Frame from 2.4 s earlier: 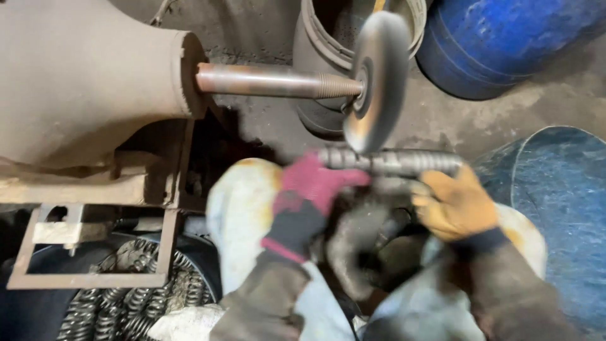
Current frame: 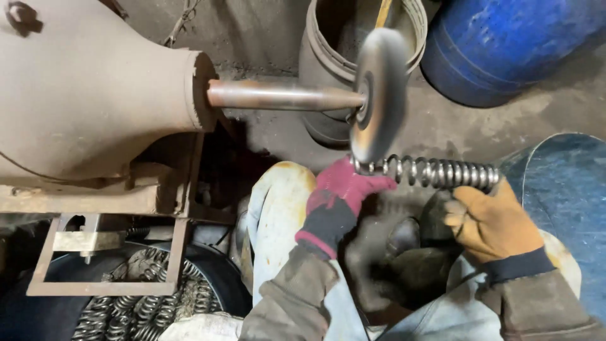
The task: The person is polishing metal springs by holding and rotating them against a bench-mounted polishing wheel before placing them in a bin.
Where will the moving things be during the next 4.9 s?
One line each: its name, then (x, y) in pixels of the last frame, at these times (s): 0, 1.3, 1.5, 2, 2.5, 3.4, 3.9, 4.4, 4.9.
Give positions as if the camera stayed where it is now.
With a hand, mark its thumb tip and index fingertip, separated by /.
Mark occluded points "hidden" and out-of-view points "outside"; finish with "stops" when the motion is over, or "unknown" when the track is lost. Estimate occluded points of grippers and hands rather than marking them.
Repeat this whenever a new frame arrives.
metal coil spring: (425, 171) (423, 176) (324, 164) (390, 170) (426, 175) (339, 164) (409, 174) (417, 172) (294, 202)
left hand: (389, 181)/(361, 168) (386, 182)/(364, 172) (320, 182)/(298, 165) (364, 186)/(341, 173) (382, 186)/(350, 172) (323, 182)/(294, 164) (373, 184)/(352, 168) (377, 184)/(354, 174) (271, 231)/(231, 182)
right hand: (442, 202)/(449, 210) (436, 199)/(443, 194) (377, 171)/(384, 181) (414, 189)/(427, 185) (445, 198)/(452, 202) (382, 176)/(386, 177) (433, 198)/(436, 193) (441, 184)/(451, 187) (353, 214)/(351, 211)

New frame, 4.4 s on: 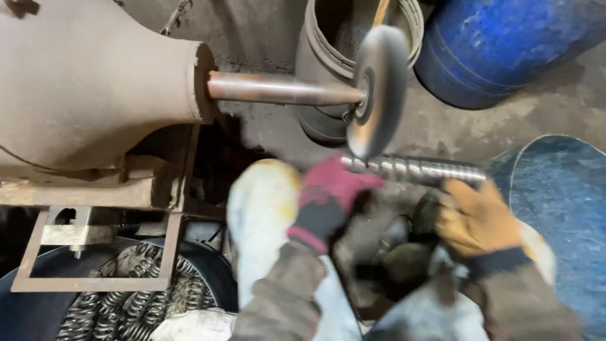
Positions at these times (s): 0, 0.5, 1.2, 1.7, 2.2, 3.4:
metal coil spring: (414, 170) (294, 197) (294, 174) (306, 168) (302, 167) (419, 171)
left hand: (376, 180)/(352, 171) (272, 225)/(232, 177) (283, 199)/(236, 174) (273, 176)/(229, 171) (298, 177)/(258, 165) (390, 182)/(363, 165)
right hand: (436, 182)/(446, 185) (352, 209)/(350, 206) (344, 183)/(348, 180) (349, 188)/(355, 182) (350, 187)/(354, 183) (462, 202)/(448, 208)

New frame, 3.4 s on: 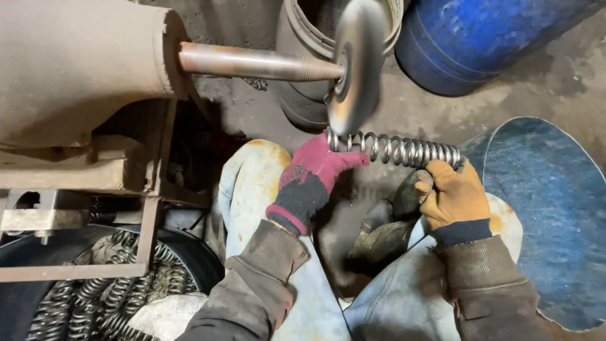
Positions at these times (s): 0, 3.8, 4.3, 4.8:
left hand: (367, 159)/(341, 145) (95, 311)/(90, 305) (80, 318)/(81, 324) outside

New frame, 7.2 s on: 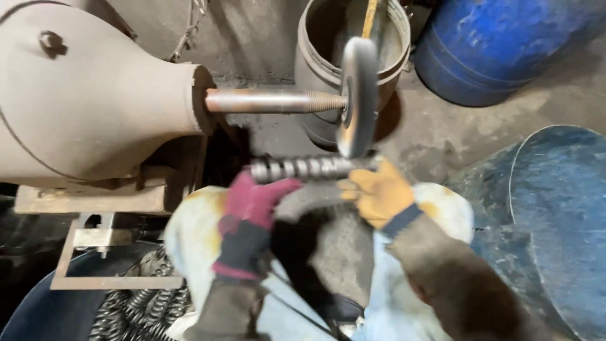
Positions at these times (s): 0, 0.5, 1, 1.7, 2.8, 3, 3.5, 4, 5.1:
metal coil spring: (314, 169) (385, 165) (413, 170) (386, 167) (372, 165) (380, 163) (400, 170) (305, 165) (396, 169)
left hand: (303, 185)/(281, 172) (352, 190)/(342, 174) (375, 181)/(353, 172) (365, 186)/(339, 177) (345, 183)/(325, 176) (349, 184)/(328, 175) (353, 183)/(331, 167) (283, 180)/(245, 163) (359, 181)/(342, 170)
right hand: (357, 172)/(363, 174) (411, 171)/(413, 186) (428, 192)/(439, 203) (407, 193)/(412, 189) (404, 196)/(406, 195) (404, 173)/(412, 176) (420, 182)/(424, 197) (341, 168)/(352, 166) (429, 177)/(428, 181)

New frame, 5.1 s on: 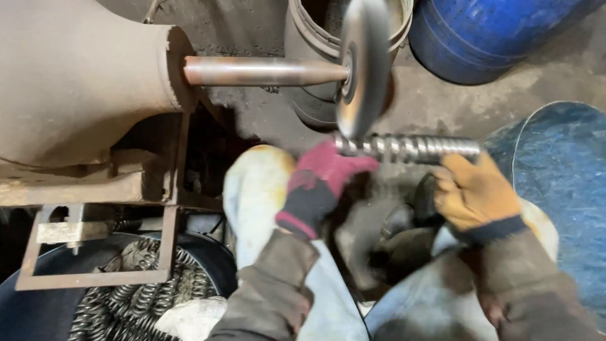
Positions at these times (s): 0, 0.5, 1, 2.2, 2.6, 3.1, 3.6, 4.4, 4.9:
metal coil spring: (407, 149) (304, 145) (309, 148) (394, 147) (324, 146) (290, 147) (361, 144) (293, 145) (351, 146)
left hand: (370, 162)/(347, 151) (306, 164)/(265, 144) (296, 178)/(264, 150) (356, 161)/(331, 150) (312, 166)/(276, 149) (292, 167)/(254, 149) (351, 165)/(327, 149) (294, 171)/(259, 152) (320, 173)/(305, 158)
right hand: (440, 157)/(440, 162) (372, 138)/(369, 151) (367, 162)/(369, 145) (415, 168)/(419, 170) (381, 150)/(388, 149) (343, 154)/(353, 145) (393, 163)/(394, 154) (347, 150)/(357, 140) (385, 158)/(391, 151)

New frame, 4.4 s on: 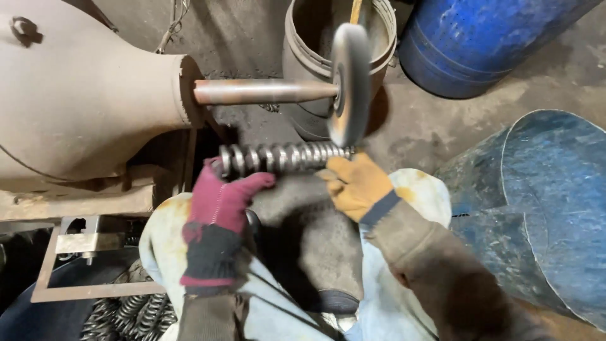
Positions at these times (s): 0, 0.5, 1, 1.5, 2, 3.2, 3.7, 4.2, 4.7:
metal coil spring: (287, 157) (340, 155) (401, 161) (346, 159) (286, 162) (282, 183) (287, 167) (281, 178) (287, 172)
left hand: (288, 179)/(257, 164) (311, 180)/(298, 167) (335, 173)/(318, 161) (314, 178)/(281, 159) (293, 184)/(257, 165) (259, 208)/(228, 172) (270, 199)/(229, 178) (261, 201)/(223, 171) (264, 195)/(238, 179)
right hand: (338, 161)/(346, 151) (373, 166)/(378, 159) (422, 170)/(429, 163) (376, 159)/(388, 161) (333, 164)/(346, 157) (333, 193)/(331, 187) (328, 164)/(332, 162) (332, 174)/(333, 171) (329, 185)/(335, 177)

